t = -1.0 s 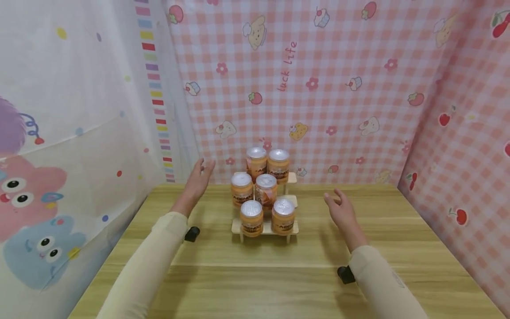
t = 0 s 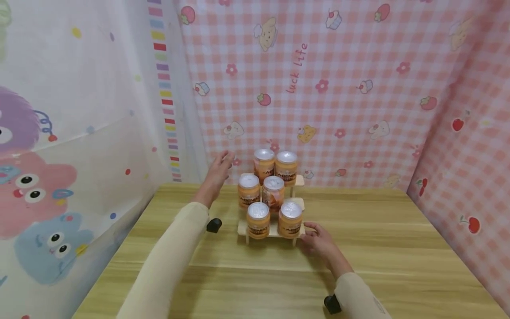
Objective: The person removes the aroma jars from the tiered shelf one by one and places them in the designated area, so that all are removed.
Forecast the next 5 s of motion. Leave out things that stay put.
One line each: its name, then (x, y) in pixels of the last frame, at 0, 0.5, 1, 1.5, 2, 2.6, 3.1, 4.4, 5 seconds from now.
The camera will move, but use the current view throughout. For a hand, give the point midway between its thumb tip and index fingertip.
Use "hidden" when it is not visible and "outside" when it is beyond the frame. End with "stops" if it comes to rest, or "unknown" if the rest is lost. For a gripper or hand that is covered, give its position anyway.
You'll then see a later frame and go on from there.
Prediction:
orange aroma jar with silver lid: (264, 163) (264, 163) (264, 162) (264, 162) (250, 148) (235, 159) (229, 194) (259, 255) (260, 255)
left hand: (231, 151) (250, 153) (260, 155) (263, 158) (249, 141) (234, 152) (229, 186) (259, 245) (261, 245)

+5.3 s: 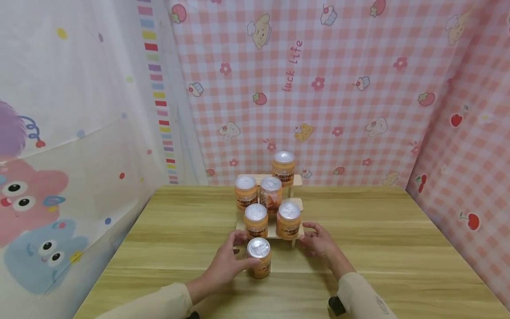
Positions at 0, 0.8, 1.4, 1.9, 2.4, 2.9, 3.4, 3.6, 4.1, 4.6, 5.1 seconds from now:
orange aroma jar with silver lid: (283, 167) (283, 167) (283, 167) (284, 166) (284, 167) (283, 162) (277, 148) (276, 146) (265, 157) (241, 187) (225, 215)
left hand: (252, 242) (249, 195) (279, 154) (282, 157) (284, 161) (283, 156) (277, 141) (276, 138) (266, 147) (243, 177) (227, 205)

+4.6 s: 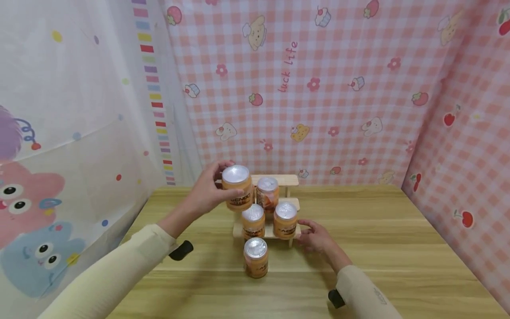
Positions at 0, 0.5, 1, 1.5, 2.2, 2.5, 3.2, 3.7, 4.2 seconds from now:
orange aroma jar with silver lid: (237, 187) (222, 215) (218, 233) (229, 251) (231, 255) stops
left hand: (239, 177) (223, 205) (220, 225) (230, 241) (233, 243) (231, 240) (226, 198) (238, 184) (241, 185)

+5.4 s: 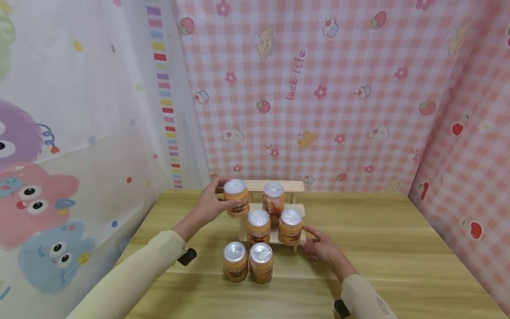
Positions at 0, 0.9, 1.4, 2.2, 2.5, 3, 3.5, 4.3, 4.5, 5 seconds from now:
orange aroma jar with silver lid: (237, 198) (206, 228) (207, 251) (207, 257) stops
left hand: (236, 189) (207, 221) (208, 242) (205, 240) (200, 222) (218, 191) (234, 173) (246, 183) stops
right hand: (300, 233) (299, 232) (299, 232) (297, 231) (298, 232) (315, 222) (307, 189) (274, 188) stops

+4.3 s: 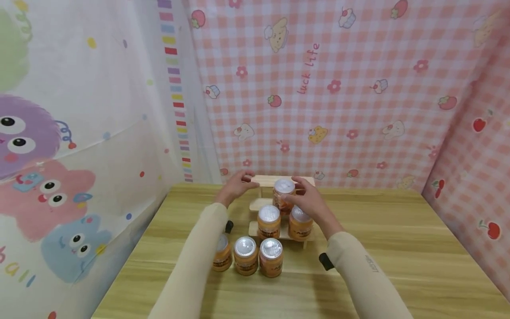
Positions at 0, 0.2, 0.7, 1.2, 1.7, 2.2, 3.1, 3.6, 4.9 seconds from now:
peach-orange aroma jar with silver lid: (284, 195) (284, 194) (284, 195) (291, 181) (302, 191) (309, 237) (297, 259) stops
right hand: (285, 185) (283, 186) (281, 186) (288, 172) (301, 181) (306, 228) (293, 250) (304, 240) (297, 212)

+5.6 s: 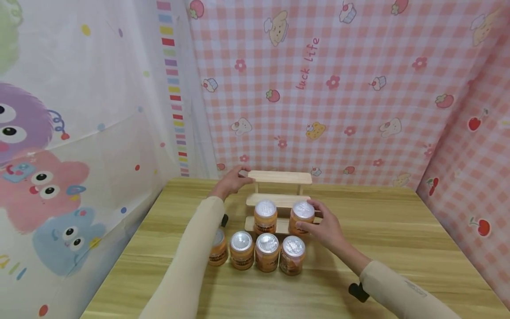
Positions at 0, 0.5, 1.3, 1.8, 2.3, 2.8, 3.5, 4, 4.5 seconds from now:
orange aroma jar with silver lid: (301, 219) (315, 217) (329, 231) (324, 249) (320, 256) stops
right hand: (299, 209) (311, 207) (324, 222) (319, 238) (316, 242) (298, 210) (264, 206) (263, 208) (267, 202)

